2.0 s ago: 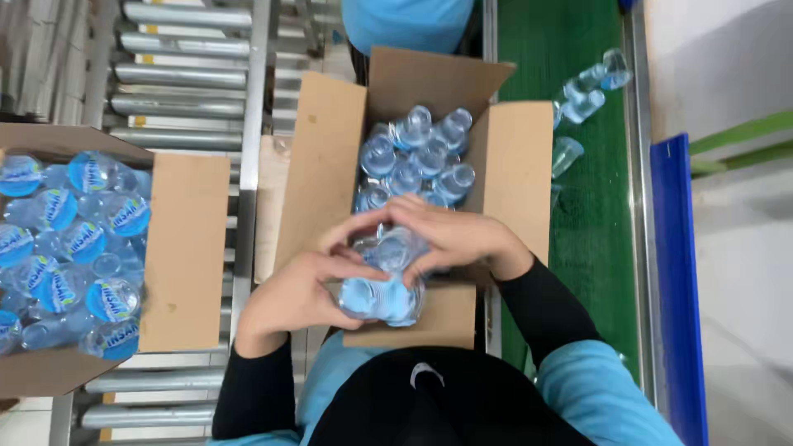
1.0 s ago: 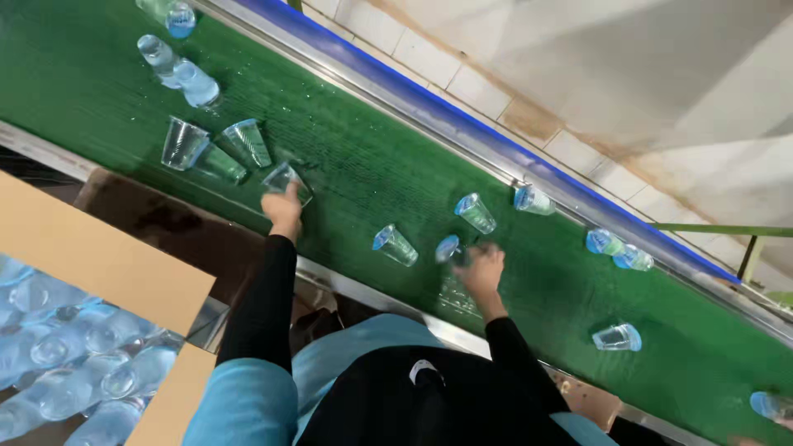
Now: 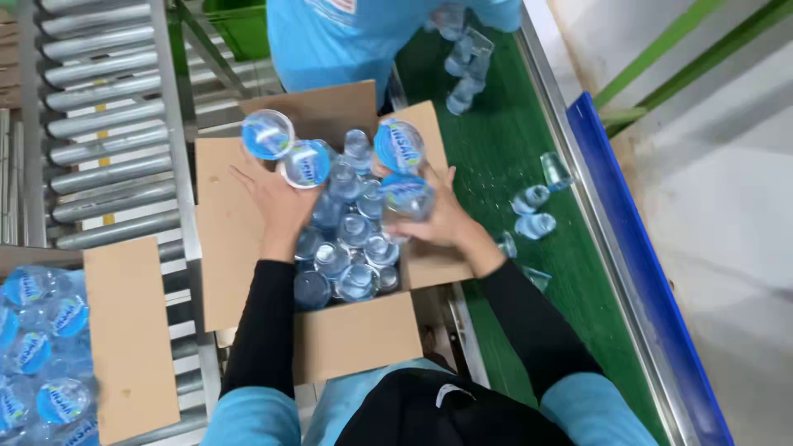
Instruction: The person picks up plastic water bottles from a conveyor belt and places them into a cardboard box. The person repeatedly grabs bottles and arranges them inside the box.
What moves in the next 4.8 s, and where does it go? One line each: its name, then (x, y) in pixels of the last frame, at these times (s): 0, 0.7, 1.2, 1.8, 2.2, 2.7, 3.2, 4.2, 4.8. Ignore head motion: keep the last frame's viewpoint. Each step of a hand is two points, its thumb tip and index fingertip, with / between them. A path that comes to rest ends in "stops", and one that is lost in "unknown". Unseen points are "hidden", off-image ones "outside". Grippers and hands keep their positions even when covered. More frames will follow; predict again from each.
open cardboard box of water cups: (50, 353) (50, 353) (50, 353) (50, 353) (50, 353) (50, 353) (50, 353) (50, 353) (8, 403)
pair of sealed water cups: (285, 149) (291, 155) (287, 169) (282, 186) hidden hidden hidden hidden hidden
pair of sealed water cups: (401, 173) (349, 141) (342, 166) stops
pair of sealed water cups: hidden (497, 277) (537, 353) (592, 312) (291, 217) (289, 230) hidden hidden hidden
pair of sealed water cups: hidden (530, 309) (596, 384) (515, 406) (469, 268) (344, 213) (344, 213) (344, 213) hidden
pair of sealed water cups: hidden hidden hidden hidden hidden hidden (560, 280) (286, 283) (276, 303)
pair of sealed water cups: hidden hidden hidden hidden hidden hidden (588, 367) (484, 252) (398, 275)
left hand: (336, 184)/(301, 166) (319, 197)/(285, 171) (548, 355)/(529, 313) (605, 318)/(592, 306) (332, 249)/(294, 246) (326, 270)/(290, 243) (532, 252)/(511, 264) (334, 318)/(295, 298) (138, 264)/(88, 289)
right hand: (392, 244)/(417, 163) (364, 189)/(370, 182) (573, 381)/(590, 387) (503, 435)/(505, 411) (447, 328)/(448, 280) (429, 253)/(427, 212) (587, 369)/(586, 382) (451, 279)/(470, 233) (395, 315)/(393, 249)

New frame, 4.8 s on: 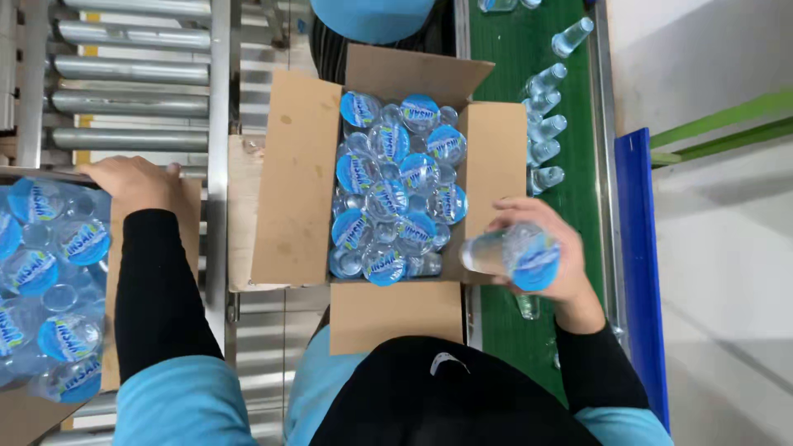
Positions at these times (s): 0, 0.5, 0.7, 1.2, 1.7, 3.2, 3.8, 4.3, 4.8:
open cardboard box of water cups: (396, 192) (396, 192) (396, 192) (396, 192) (424, 226) hidden (49, 220) stops
open cardboard box of water cups: (56, 287) (116, 371) (132, 410) (132, 410) hidden hidden hidden hidden hidden
white printed cardboard box: hidden hidden hidden hidden hidden outside (425, 187) (436, 184) (381, 155)
pair of sealed water cups: (514, 254) (563, 270) (560, 253) (485, 266) hidden hidden hidden hidden hidden
left hand: (183, 170)/(121, 183) (190, 282)/(195, 298) (431, 281)/(428, 286) (412, 289)/(414, 261) (346, 272)/(337, 284) (550, 376)/(576, 367) (549, 348)/(512, 308) (451, 199)/(461, 157) (401, 196)/(378, 121)
right hand: (501, 291)/(515, 228) (542, 285)/(570, 254) (541, 274)/(575, 242) (481, 301)/(488, 280) (432, 240)/(423, 235) outside (484, 205)/(467, 167) (522, 248)/(484, 162) (487, 196)/(493, 186)

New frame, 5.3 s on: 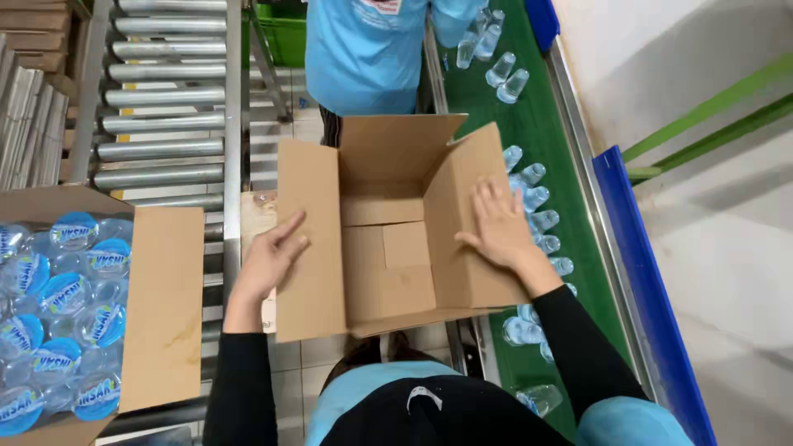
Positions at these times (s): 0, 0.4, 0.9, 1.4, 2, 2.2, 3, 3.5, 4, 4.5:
white printed cardboard box: (390, 229) (393, 232) (326, 208) stops
bunch of sealed water cups: hidden hidden (555, 288) (548, 323) (433, 204) (354, 173) (318, 170) stops
bunch of sealed water cups: hidden hidden (589, 312) (585, 341) (536, 251) (397, 209) (390, 200) stops
pair of sealed water cups: hidden hidden hidden hidden hidden hidden (567, 346) (561, 367) (307, 205) (324, 217)
pair of sealed water cups: hidden hidden hidden hidden hidden hidden (542, 409) (517, 440) (358, 254) (375, 261)
left hand: (308, 247)/(312, 221) (342, 262)/(302, 229) (514, 332)/(525, 303) (559, 322)/(531, 306) (452, 235)/(436, 211) (377, 186)/(359, 165) (556, 376)/(582, 331) (549, 397)/(562, 379) (342, 229)/(316, 212) (381, 255)/(379, 240)
right hand: (444, 246)/(467, 200) (412, 327)/(422, 245) (571, 332)/(588, 308) (569, 351)/(581, 331) (538, 271)/(545, 240) (396, 211)/(394, 191) (539, 411)/(549, 412) (545, 445)/outside (359, 262)/(361, 235) (469, 285)/(468, 263)

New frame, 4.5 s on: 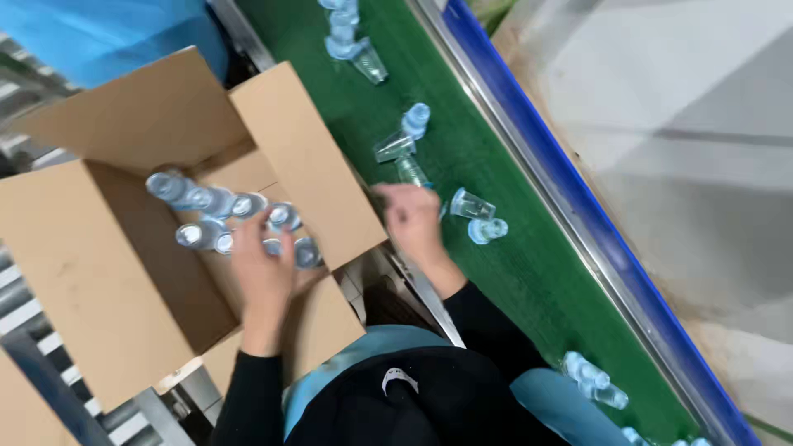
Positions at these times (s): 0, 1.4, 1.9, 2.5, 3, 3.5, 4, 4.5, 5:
pair of sealed water cups: hidden (218, 265) (238, 256) hidden hidden hidden hidden hidden hidden
pair of sealed water cups: hidden (172, 162) (226, 151) (226, 151) (226, 151) hidden hidden hidden hidden
pair of sealed water cups: hidden hidden (446, 168) (456, 217) (491, 214) (175, 193) (182, 198) stops
pair of sealed water cups: hidden hidden (497, 222) (539, 300) (478, 272) (168, 154) (250, 175) (205, 188) (205, 188)
pair of sealed water cups: hidden hidden hidden hidden hidden hidden hidden (449, 254) (501, 295)
pair of sealed water cups: hidden hidden hidden hidden hidden hidden (535, 272) (569, 331) (574, 261)
left hand: (296, 241)/(285, 227) (258, 267)/(225, 269) (276, 258)/(264, 251) (465, 210)/(444, 222) (483, 215)/(481, 218) (241, 206)/(205, 192) (301, 207)/(273, 179) (454, 254)/(446, 258) (487, 316)/(494, 299)
right hand: (397, 221)/(384, 202) (204, 164)/(170, 138) (332, 183)/(326, 168) (505, 317)/(528, 305) (483, 303)/(492, 276) (224, 220)/(176, 164) (441, 237)/(497, 197) (564, 327)/(549, 331) (544, 262)/(565, 251)

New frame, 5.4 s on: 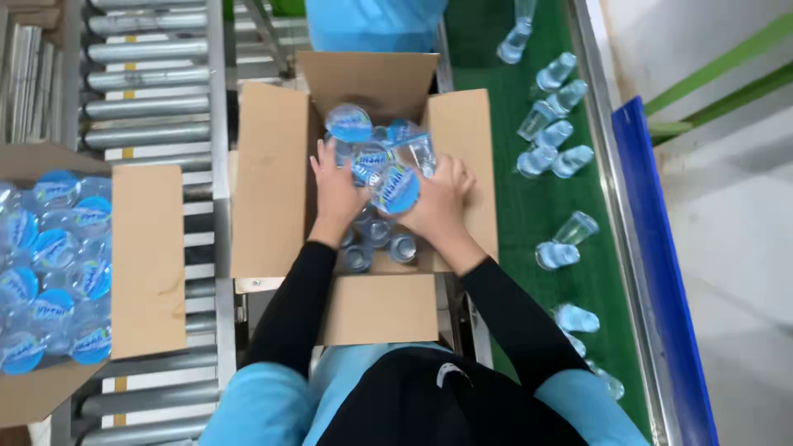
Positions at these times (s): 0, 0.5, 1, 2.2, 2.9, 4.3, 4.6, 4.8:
pair of sealed water cups: (356, 140) (416, 202) hidden hidden hidden hidden hidden hidden
pair of sealed water cups: (403, 173) (459, 220) hidden hidden hidden hidden hidden hidden
pair of sealed water cups: hidden (597, 382) (597, 382) (412, 244) (482, 286) (359, 258) hidden hidden
pair of sealed water cups: hidden (568, 401) (600, 367) (570, 240) (503, 314) (407, 276) hidden hidden
pair of sealed water cups: hidden hidden hidden hidden hidden (586, 341) (346, 188) (329, 179)
pair of sealed water cups: hidden hidden hidden hidden hidden (622, 314) (439, 178) (372, 169)
left hand: (386, 186)/(366, 156) (417, 229)/(419, 233) (610, 329)/(608, 303) (388, 314)/(399, 255) (443, 304)/(468, 283) (571, 392)/(576, 355) (381, 226)/(358, 205) (366, 211)/(341, 178)
right hand: (382, 210)/(415, 172) (435, 260)/(442, 228) (591, 368)/(608, 353) (542, 287)/(552, 242) (450, 355)/(449, 335) (615, 333)/(647, 321) (445, 196)/(464, 161) (376, 196)/(364, 162)

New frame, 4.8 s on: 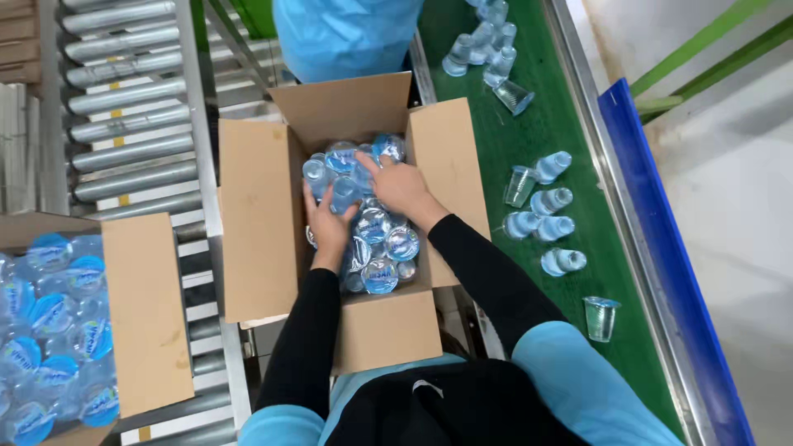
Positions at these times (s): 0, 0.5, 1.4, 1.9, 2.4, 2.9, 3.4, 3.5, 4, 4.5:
pair of sealed water cups: (330, 183) (343, 193) (343, 193) (343, 193) hidden hidden hidden hidden hidden hidden
pair of sealed water cups: (369, 167) (397, 187) (397, 187) (397, 187) hidden hidden hidden hidden hidden hidden
pair of sealed water cups: (520, 224) (561, 268) (387, 278) (351, 256) (339, 265) (339, 265) hidden hidden hidden hidden
pair of sealed water cups: (563, 261) (603, 309) (528, 272) (402, 257) (402, 257) (402, 257) hidden hidden hidden hidden
pair of sealed water cups: hidden hidden (646, 253) (646, 253) (630, 295) (647, 312) (256, 374) (223, 381) (371, 324) (353, 321)
pair of sealed water cups: hidden hidden hidden (590, 349) outside (627, 362) (350, 169) (344, 169) (393, 180) (393, 180)
left hand: (369, 210)/(341, 181) (572, 310)/(563, 250) (420, 311)/(401, 280) (418, 290)/(406, 260) (597, 274)/(562, 284) (625, 335)/(608, 309) (295, 390)/(300, 333) (276, 403)/(284, 346) (325, 345)/(353, 315) (564, 276)/(530, 287)
right hand: (377, 193)/(361, 161) (586, 311)/(630, 291) (518, 282)/(534, 252) (489, 280)/(494, 255) outside/(616, 442) (619, 360)/(637, 343) (369, 171)/(345, 153) (350, 184)/(339, 152) (391, 349)/(385, 309) (546, 410)/(568, 395)

